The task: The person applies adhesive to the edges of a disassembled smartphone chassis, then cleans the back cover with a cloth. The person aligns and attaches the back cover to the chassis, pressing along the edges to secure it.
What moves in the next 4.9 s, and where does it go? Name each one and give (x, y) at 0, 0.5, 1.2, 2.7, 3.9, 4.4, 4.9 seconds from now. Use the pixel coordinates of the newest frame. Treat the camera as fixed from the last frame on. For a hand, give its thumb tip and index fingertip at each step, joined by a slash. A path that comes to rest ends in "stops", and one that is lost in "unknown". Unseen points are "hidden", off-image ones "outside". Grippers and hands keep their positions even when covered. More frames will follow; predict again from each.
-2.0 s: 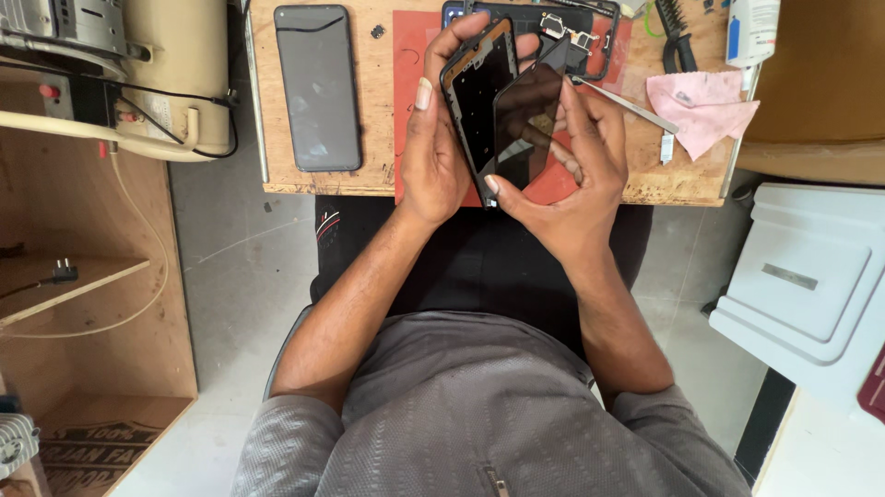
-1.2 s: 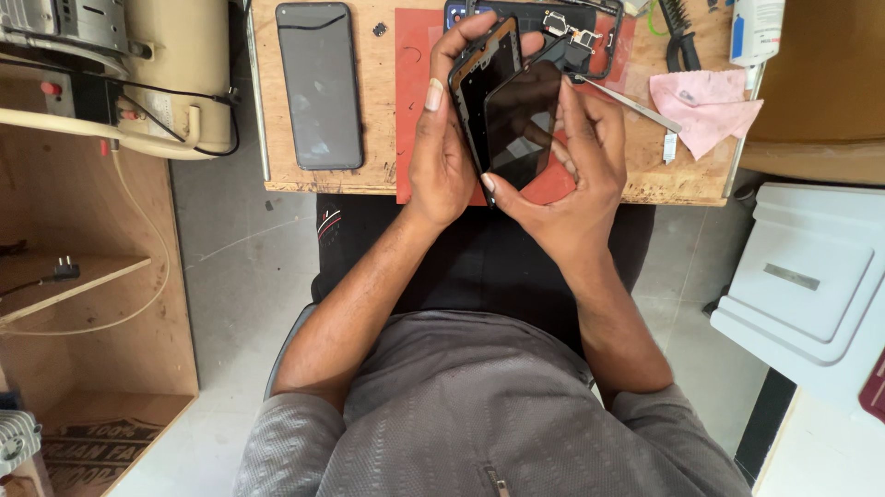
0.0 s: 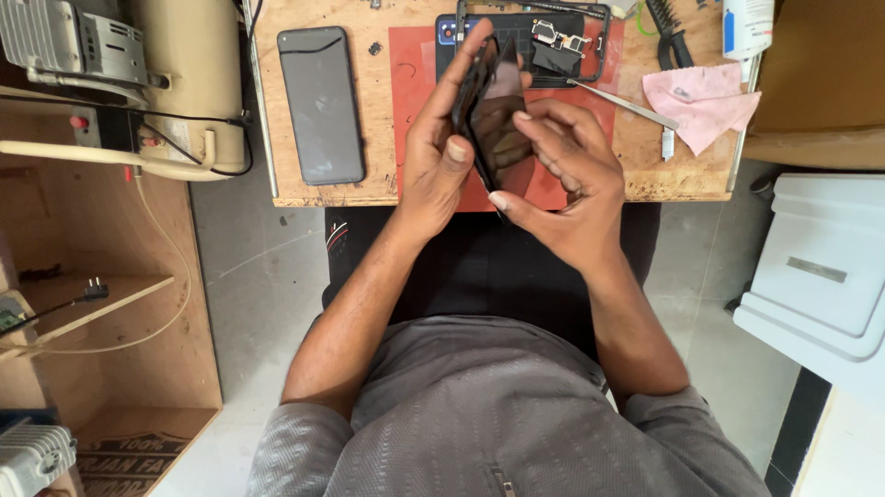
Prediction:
black smartphone chassis: (474, 108) (513, 118) (472, 146) (477, 189) (478, 192) stops
glossy black phone screen panel: (501, 127) (536, 117) (502, 155) (485, 190) (485, 193) (486, 195) (486, 200)
left hand: (461, 156)/(478, 40) (547, 141)/(502, 37) (474, 226)/(488, 74) (436, 262)/(491, 108) (437, 266)/(491, 109) (432, 271)/(491, 116) (426, 273)/(492, 127)
right hand: (492, 198)/(522, 114) (526, 189)/(537, 107) (496, 227)/(517, 163) (482, 251)/(497, 196) (481, 251)/(499, 197) (482, 255)/(498, 201) (487, 259)/(500, 207)

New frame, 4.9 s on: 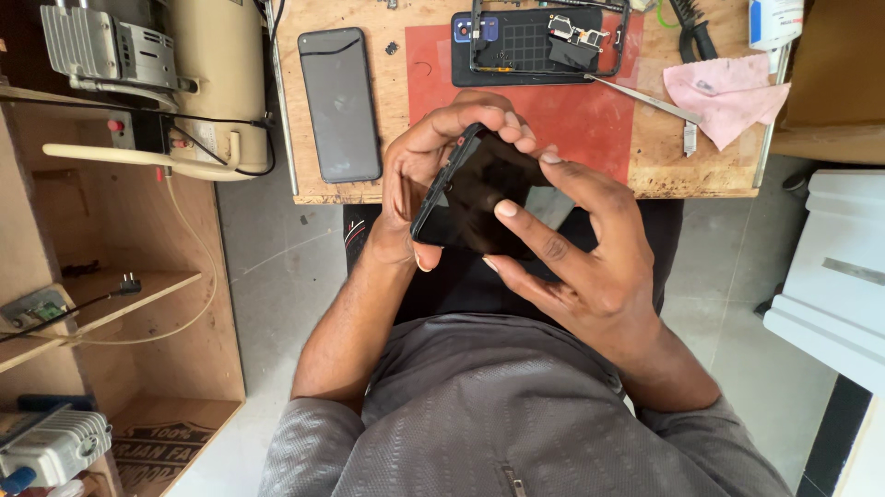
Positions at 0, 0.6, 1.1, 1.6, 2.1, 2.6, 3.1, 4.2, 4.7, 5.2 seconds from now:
black smartphone chassis: (484, 196) (486, 199) (488, 195) (492, 187) (492, 183) (503, 162) (496, 174) (505, 199) (504, 209) (507, 221)
glossy black phone screen panel: (491, 197) (491, 201) (493, 197) (495, 187) (492, 183) (503, 162) (496, 177) (505, 202) (504, 213) (507, 225)
left hand: (428, 268)/(497, 125) (425, 265)/(500, 126) (427, 257)/(500, 130) (420, 238)/(494, 119) (404, 223)/(490, 103) (506, 177)/(494, 131) (499, 178)/(483, 171) (523, 198)/(515, 178) (524, 198)/(521, 181) (528, 204)/(525, 187)
right hand: (494, 257)/(504, 204) (493, 257)/(503, 206) (496, 255)/(503, 205) (490, 256)/(499, 193) (537, 208)/(550, 183) (530, 214)/(560, 208) (543, 217)/(551, 196) (540, 217)/(548, 208) (539, 229)/(547, 224) (534, 239)/(548, 233)

